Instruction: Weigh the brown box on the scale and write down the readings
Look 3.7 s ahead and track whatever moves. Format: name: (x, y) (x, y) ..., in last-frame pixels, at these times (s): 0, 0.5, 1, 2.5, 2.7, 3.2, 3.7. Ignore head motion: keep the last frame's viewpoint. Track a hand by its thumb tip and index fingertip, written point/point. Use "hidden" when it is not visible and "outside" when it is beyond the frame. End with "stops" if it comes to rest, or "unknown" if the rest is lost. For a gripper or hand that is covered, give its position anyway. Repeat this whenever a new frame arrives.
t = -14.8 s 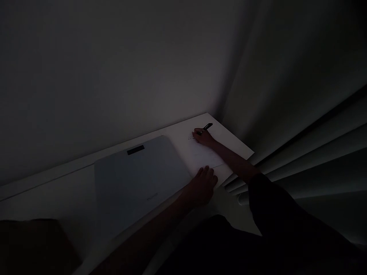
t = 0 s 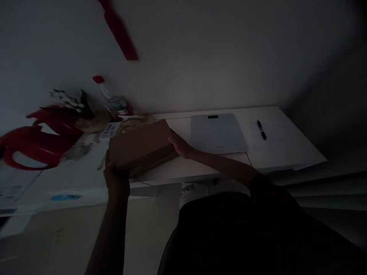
black pen: (261, 130) (261, 130) hidden (276, 117) stops
right hand: (164, 133)/(159, 127) (168, 134)/(167, 127) (247, 121)/(246, 123) (258, 116)/(263, 122) stops

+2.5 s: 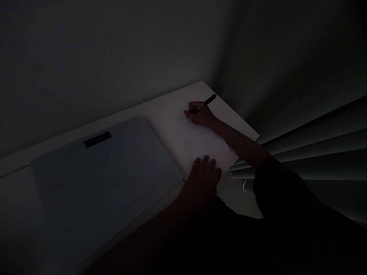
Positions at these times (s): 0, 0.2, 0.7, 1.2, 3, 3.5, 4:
black pen: (204, 104) (204, 104) (203, 104) (203, 102) (194, 130) stops
right hand: (181, 108)/(192, 114) (181, 108)/(192, 113) (183, 108)/(193, 114) (184, 107)/(193, 113) (171, 174)/(166, 178) unknown

